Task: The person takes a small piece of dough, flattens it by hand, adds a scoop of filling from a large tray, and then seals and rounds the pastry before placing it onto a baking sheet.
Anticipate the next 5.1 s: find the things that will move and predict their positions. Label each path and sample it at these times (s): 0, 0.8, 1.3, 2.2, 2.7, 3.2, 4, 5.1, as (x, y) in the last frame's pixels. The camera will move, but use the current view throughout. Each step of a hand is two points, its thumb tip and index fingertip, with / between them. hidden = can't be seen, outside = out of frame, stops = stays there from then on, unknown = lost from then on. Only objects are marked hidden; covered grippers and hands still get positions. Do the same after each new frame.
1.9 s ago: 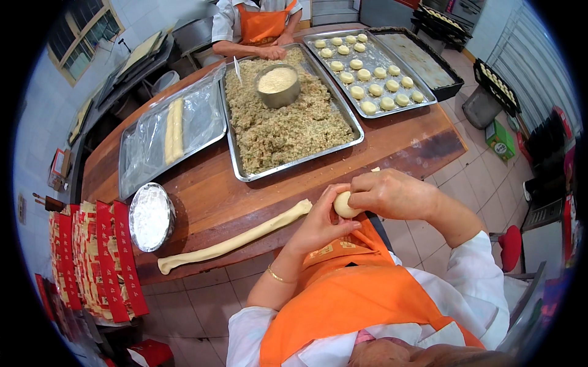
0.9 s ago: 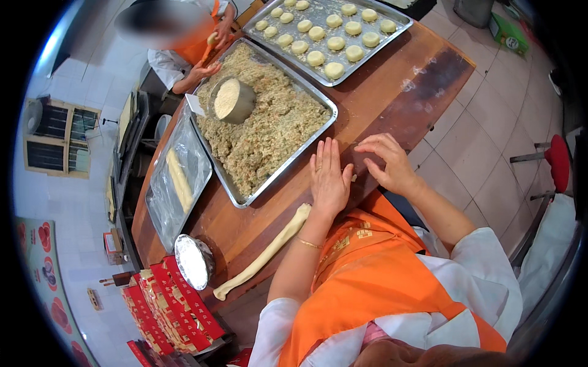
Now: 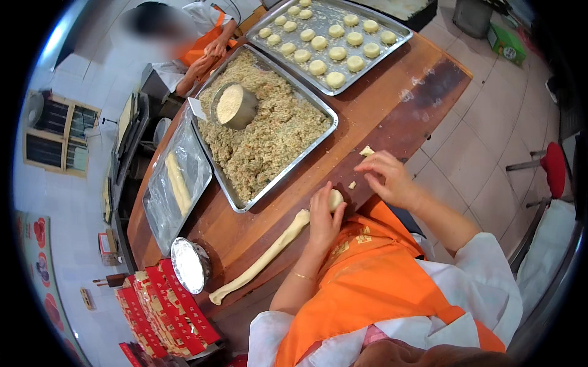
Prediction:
round filled pastry: (334, 199) (328, 46) (328, 24) (323, 23) stops
long dough rope: (264, 261) (264, 261) (263, 263) (263, 265) (254, 269) (259, 267) (258, 267) (254, 272)
left hand: (343, 206)/(328, 182) (261, 178)/(272, 161) (251, 187)/(261, 178) (302, 241)/(289, 227) (301, 231)/(297, 225) (305, 221)/(303, 220) (321, 203)/(321, 198) (314, 204)/(313, 197)
right hand: (369, 179)/(362, 171) (330, 60)/(330, 42) (332, 32)/(329, 20) (324, 203)/(318, 197) (303, 229)/(303, 221) (309, 223)/(313, 218) (342, 192)/(337, 181) (334, 200)/(328, 196)

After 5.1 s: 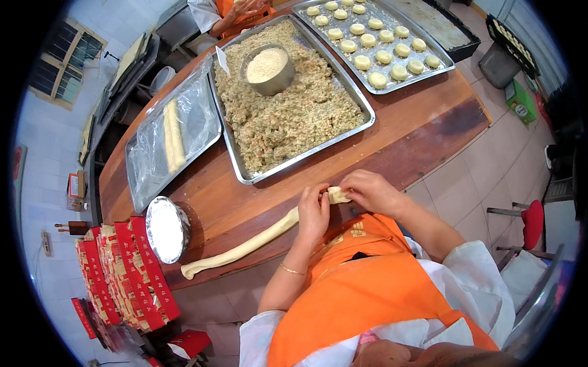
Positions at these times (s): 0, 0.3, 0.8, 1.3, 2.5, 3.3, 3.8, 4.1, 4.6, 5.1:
dough piece shaped into a pastry: (337, 195) (346, 192) (350, 199) (351, 196) (320, 174) (300, 171) (287, 163) (289, 139) (281, 123) (276, 119)
scoop of filling: hidden hidden hidden hidden hidden (310, 84) (318, 83) (315, 89) (289, 125) (287, 124)
left hand: (325, 193)/(326, 186) (338, 161)/(339, 149) (366, 175)/(363, 143) (368, 167)/(370, 139) (320, 170)/(325, 156) (299, 167)/(307, 153) (289, 153)/(299, 148) (290, 131)/(294, 127) (277, 119)/(286, 112) (270, 121)/(283, 111)
right hand: (350, 194)/(346, 189) (360, 166)/(354, 161) (396, 147)/(392, 141) (405, 165)/(401, 161) (318, 83)/(329, 89) (303, 81)/(311, 93) (318, 64)/(307, 77) (310, 71)/(309, 92) (294, 124)/(285, 111) (291, 127)/(285, 112)

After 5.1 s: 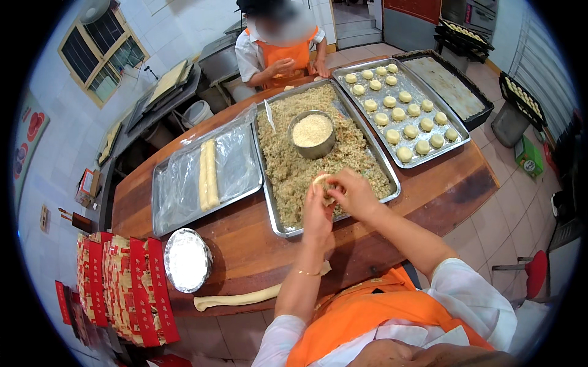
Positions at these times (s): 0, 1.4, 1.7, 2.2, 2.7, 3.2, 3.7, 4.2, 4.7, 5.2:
dough piece shaped into a pastry: (323, 185) (330, 200) (326, 200) (329, 203) (328, 209) (329, 210) (334, 217) (328, 213) (339, 212) (345, 211)
scoop of filling: (327, 189) hidden (325, 201) hidden hidden hidden hidden (327, 213) hidden hidden
left hand: (312, 183)/(324, 176) (317, 191)/(325, 186) (307, 192)/(324, 187) (311, 195)/(328, 190) (310, 201)/(326, 198) (310, 200)/(330, 197) (319, 202)/(333, 199) (307, 203)/(325, 191) (319, 204)/(339, 192) (323, 209)/(348, 197)
right hand: (331, 192)/(328, 179) (328, 208)/(317, 189) (327, 203)/(315, 183) (331, 208)/(319, 184) (327, 215)/(318, 191) (329, 215)/(316, 194) (330, 219)/(318, 198) (332, 230)/(317, 197) (324, 217)/(315, 195) (339, 204)/(320, 200)

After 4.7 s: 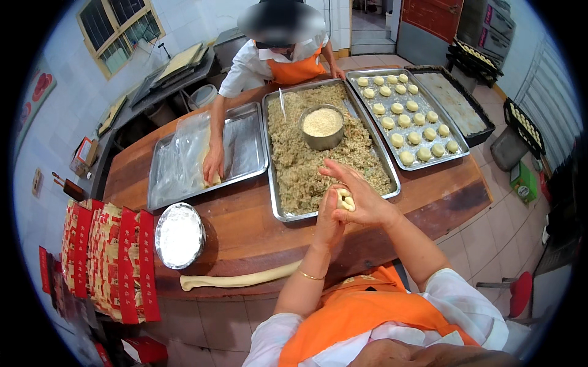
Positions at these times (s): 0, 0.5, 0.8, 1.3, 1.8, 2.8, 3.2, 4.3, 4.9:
dough piece shaped into a pastry: (345, 199) (352, 196) (357, 199) (357, 206) (352, 213) (354, 224) (354, 223) (341, 225) (340, 225)
left hand: (326, 189)/(345, 182) (331, 193)/(355, 186) (335, 191)/(358, 185) (332, 200)/(364, 197) (336, 209)/(358, 200) (338, 220)/(353, 202) (333, 221)/(354, 208) (323, 216)/(340, 208) (322, 215)/(349, 214)
right hand: (332, 200)/(325, 179) (350, 186)/(330, 183) (349, 191)/(332, 194) (355, 197)/(331, 196) (357, 203)/(332, 204) (355, 214)/(330, 216) (355, 213)/(333, 219) (355, 218)/(353, 210) (357, 225)/(354, 220)

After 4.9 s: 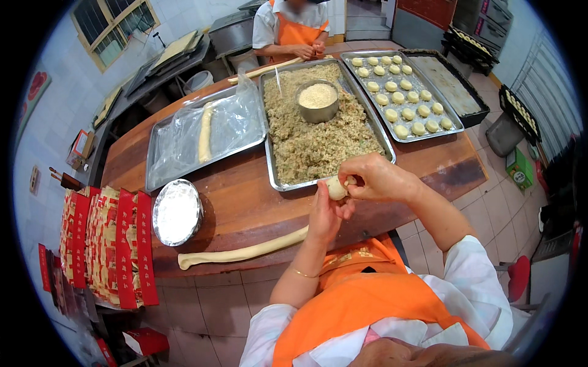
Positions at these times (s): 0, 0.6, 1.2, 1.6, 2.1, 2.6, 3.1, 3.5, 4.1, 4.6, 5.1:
dough piece shaped into a pastry: (336, 189) (338, 194) (350, 202) (356, 222) (350, 224) (346, 227) (347, 221) (351, 222) (351, 219) (353, 226) (369, 202)
small dough scrap: hidden hidden hidden (393, 188) (405, 186) stops
left hand: (318, 180)/(345, 179) (326, 186)/(344, 185) (356, 208)/(357, 190) (358, 230)/(358, 212) (365, 194)/(359, 176) (354, 204)/(355, 180) (353, 219)/(348, 197) (357, 232)/(352, 203) (352, 224)/(344, 204) (355, 232)/(346, 220) (366, 211)/(375, 192)
right hand: (353, 187)/(350, 182) (354, 193)/(354, 186) (363, 202)/(354, 195) (396, 193)/(392, 186) (410, 194)/(411, 180) (411, 200)/(411, 188) (396, 243)/(400, 239) (407, 241)/(410, 240) (373, 222)/(372, 215) (367, 224)/(363, 216) (363, 213)/(353, 199)

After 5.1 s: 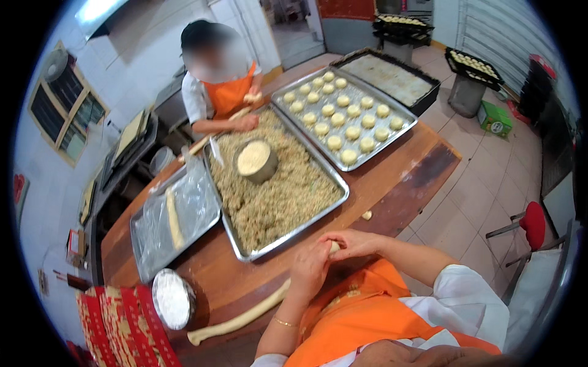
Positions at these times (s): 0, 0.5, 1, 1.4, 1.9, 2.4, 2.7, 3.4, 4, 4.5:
dough piece shaped into a pastry: (333, 247) (351, 134) (358, 96) stops
small dough scrap: (367, 216) (367, 216) (367, 216) (367, 216) (367, 216) (367, 216) (367, 216) (367, 216) (322, 260) hidden
left hand: (331, 257)/(330, 240) (311, 245)/(306, 228) (285, 242)/(284, 232) (289, 248)/(281, 241) (283, 309)/(268, 294) (285, 295)/(282, 290) (288, 290)/(286, 288) (309, 274)/(308, 265) (304, 279)/(305, 273) (319, 253)/(310, 234)
right hand: (329, 259)/(317, 247) (347, 140)/(347, 132) (359, 101)/(356, 90) (367, 80)/(366, 76) (308, 268)/(304, 265) (290, 295)/(288, 286) (293, 293)/(296, 287) (320, 270)/(319, 262) (326, 261)/(322, 255) (337, 267)/(333, 270)

